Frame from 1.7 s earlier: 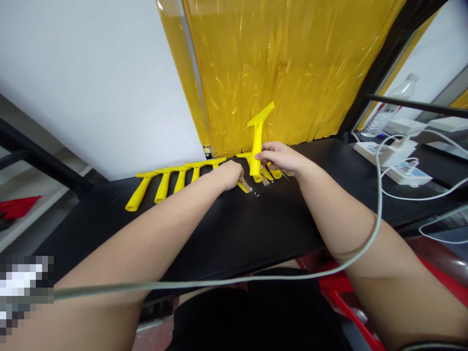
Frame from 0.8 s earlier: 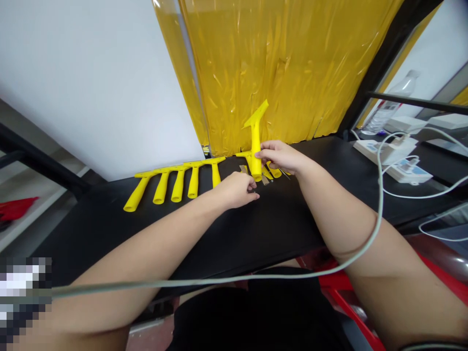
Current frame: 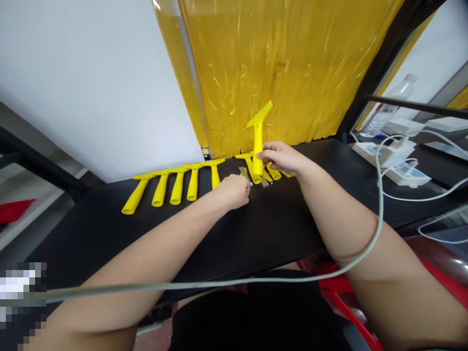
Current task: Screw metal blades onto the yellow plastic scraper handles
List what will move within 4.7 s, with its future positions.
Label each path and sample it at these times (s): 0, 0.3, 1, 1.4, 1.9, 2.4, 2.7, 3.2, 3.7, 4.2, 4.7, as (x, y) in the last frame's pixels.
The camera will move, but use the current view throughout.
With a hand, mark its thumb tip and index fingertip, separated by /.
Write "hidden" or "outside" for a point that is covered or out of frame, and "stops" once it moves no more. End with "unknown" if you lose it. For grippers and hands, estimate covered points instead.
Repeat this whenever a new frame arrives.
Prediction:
yellow plastic scraper handle: (258, 138) (261, 137) (236, 161) (229, 161) (224, 156) (233, 160) (233, 167) (234, 171) stops
yellow plastic scraper handle: (215, 174) (215, 174) (215, 174) (215, 174) (215, 174) (215, 174) (215, 174) (215, 174) (215, 174) (215, 174) (203, 173)
small screwdriver: hidden hidden (249, 167) (258, 162) hidden hidden hidden hidden hidden hidden hidden
left hand: (243, 199)/(246, 200) (244, 179)/(246, 179) (240, 165)/(244, 169) (231, 162)/(229, 160) (229, 173)/(227, 169) (240, 172)/(236, 170) (242, 185)/(237, 181) (239, 186)/(241, 181) (236, 187)/(240, 180) (220, 178)/(217, 173) (214, 181)/(214, 176)
right hand: (256, 159)/(259, 158) (257, 156)/(260, 157) (239, 178)/(246, 175) (251, 168)/(253, 167) (254, 178)/(253, 172) (253, 178)/(253, 172) (253, 178)/(253, 172) (253, 178)/(253, 172) (253, 179)/(253, 172) (253, 175)/(254, 169) (252, 174)/(255, 171)

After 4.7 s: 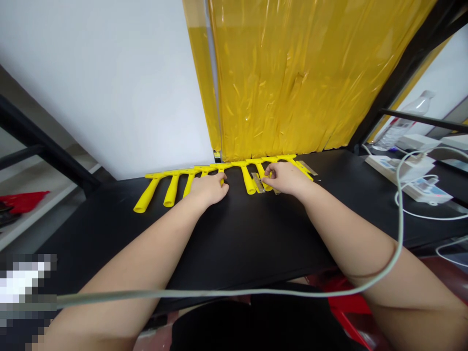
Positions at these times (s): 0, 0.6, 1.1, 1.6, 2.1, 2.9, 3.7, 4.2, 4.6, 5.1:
yellow plastic scraper handle: (222, 175) (208, 168) (240, 222) (227, 214) (229, 213) (228, 214) (227, 214) (223, 216) (225, 215) (227, 214)
small screwdriver: hidden hidden (275, 161) (255, 184) (252, 186) (252, 187) (253, 188) (252, 189) (253, 188) (247, 189)
metal blade with yellow clamp plate: hidden (218, 146) (269, 220) (254, 211) (255, 219) stops
left hand: (225, 184)/(225, 179) (213, 170)/(216, 163) (215, 239)/(237, 240) (220, 231)/(223, 234) (223, 223)/(227, 225) (223, 224)/(233, 216) stops
right hand: (264, 180)/(266, 177) (269, 164)/(268, 161) (266, 149)/(263, 159) (249, 171)/(255, 181) (244, 177)/(252, 186) (244, 181)/(252, 187) (244, 181)/(252, 188) (246, 180)/(252, 187) (247, 181)/(253, 187) (242, 186)/(247, 174)

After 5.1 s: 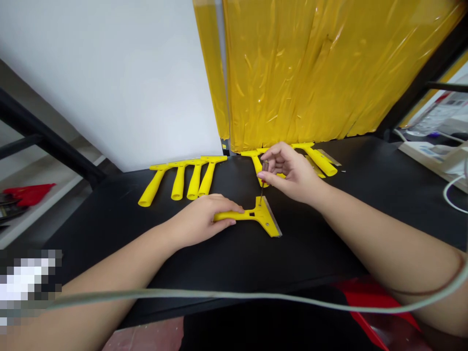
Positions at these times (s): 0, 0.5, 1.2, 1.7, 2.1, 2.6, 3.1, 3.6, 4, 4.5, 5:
yellow plastic scraper handle: (244, 214) (244, 217) (245, 217) (244, 217) (245, 217) (243, 216) (242, 215) (236, 210) stops
small screwdriver: (263, 181) (265, 184) (264, 182) (264, 182) (263, 190) (262, 182) (264, 182) (268, 178) (263, 191) (259, 199) (258, 195)
metal blade with yellow clamp plate: (271, 215) (272, 217) (273, 218) (272, 217) (272, 217) (271, 217) (269, 215) (261, 208) stops
left hand: (234, 221)/(244, 213) (235, 221)/(245, 214) (235, 222)/(246, 214) (235, 221)/(245, 214) (235, 222)/(245, 214) (234, 221)/(243, 214) (232, 221)/(241, 217) (227, 218)/(233, 215) (227, 217)/(232, 215) (226, 215)/(232, 212) (226, 215)/(229, 212)
right hand: (258, 179)/(263, 164) (261, 171)/(271, 168) (264, 157)/(269, 165) (263, 159)/(267, 169) (264, 158)/(269, 169) (265, 159)/(268, 170) (264, 155)/(266, 171) (272, 155)/(271, 169) (263, 168)/(267, 177) (260, 190)/(265, 190) (258, 191)/(253, 190)

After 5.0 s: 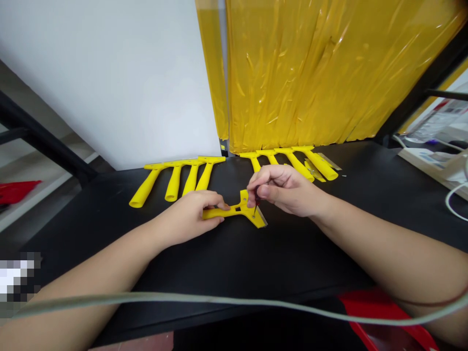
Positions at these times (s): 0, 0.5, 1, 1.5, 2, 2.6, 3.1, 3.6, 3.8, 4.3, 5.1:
small screwdriver: (257, 198) (258, 197) (258, 195) (258, 193) (263, 191) (262, 193) (261, 191) (259, 192) (260, 194) (265, 178) (262, 182)
left hand: (222, 219)/(225, 215) (222, 218)/(224, 215) (223, 217)/(224, 214) (222, 217)/(223, 215) (223, 217)/(223, 215) (222, 217)/(225, 215) (221, 217)/(225, 215) (221, 217)/(227, 214) (221, 217)/(225, 214) (225, 224)/(229, 223) (225, 225)/(230, 224)
right hand: (257, 194)/(252, 193) (260, 174)/(263, 185) (260, 170)/(263, 183) (261, 164)/(266, 186) (263, 159)/(265, 188) (260, 169)/(263, 181) (261, 170)/(257, 187) (261, 172)/(257, 185) (259, 167)/(265, 196) (267, 158)/(274, 169) (262, 165)/(268, 172)

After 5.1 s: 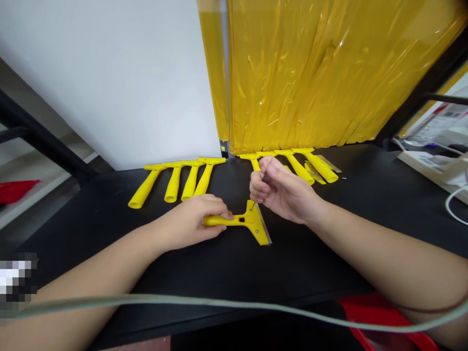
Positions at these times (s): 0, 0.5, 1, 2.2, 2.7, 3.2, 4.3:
yellow plastic scraper handle: (236, 220) (236, 220) (235, 220) (231, 215) stops
small screwdriver: (262, 184) (262, 184) (276, 183) (265, 197) (272, 185) (276, 199) (273, 204)
left hand: (225, 227)/(229, 226) (225, 226)/(230, 226) (224, 225)/(230, 225) (217, 221)/(224, 218) (216, 219)/(231, 209) (217, 215)/(237, 216) (226, 222)/(241, 215)
right hand: (263, 167)/(268, 174) (264, 165)/(261, 177) (278, 149)/(268, 176) (261, 215)/(258, 206) (258, 195)/(254, 191) (251, 179)/(252, 197) (252, 218)/(245, 192)

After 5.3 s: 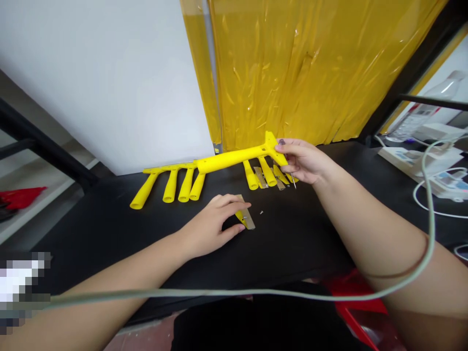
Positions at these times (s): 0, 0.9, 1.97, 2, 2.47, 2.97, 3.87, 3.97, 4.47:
yellow plastic scraper handle: (245, 155) (244, 167) (244, 164) (243, 164) (244, 163) (244, 164) (212, 172) (213, 175) (224, 170)
small screwdriver: (289, 168) (287, 171) (289, 170) (288, 170) (289, 169) (289, 170) (261, 179) stops
metal blade with yellow clamp plate: (245, 216) (239, 208) (237, 182) (237, 182) (240, 182) stops
left hand: (242, 226)/(253, 209) (237, 211)/(250, 206) (228, 181)/(232, 179) (228, 182)/(231, 180) (235, 181)/(234, 180) unknown
right hand: (270, 152)/(277, 151) (266, 159)/(273, 157) (268, 155)/(274, 154) (268, 156)/(274, 154) (269, 154)/(277, 154) (269, 155)/(273, 154) (254, 189)/(251, 182) stops

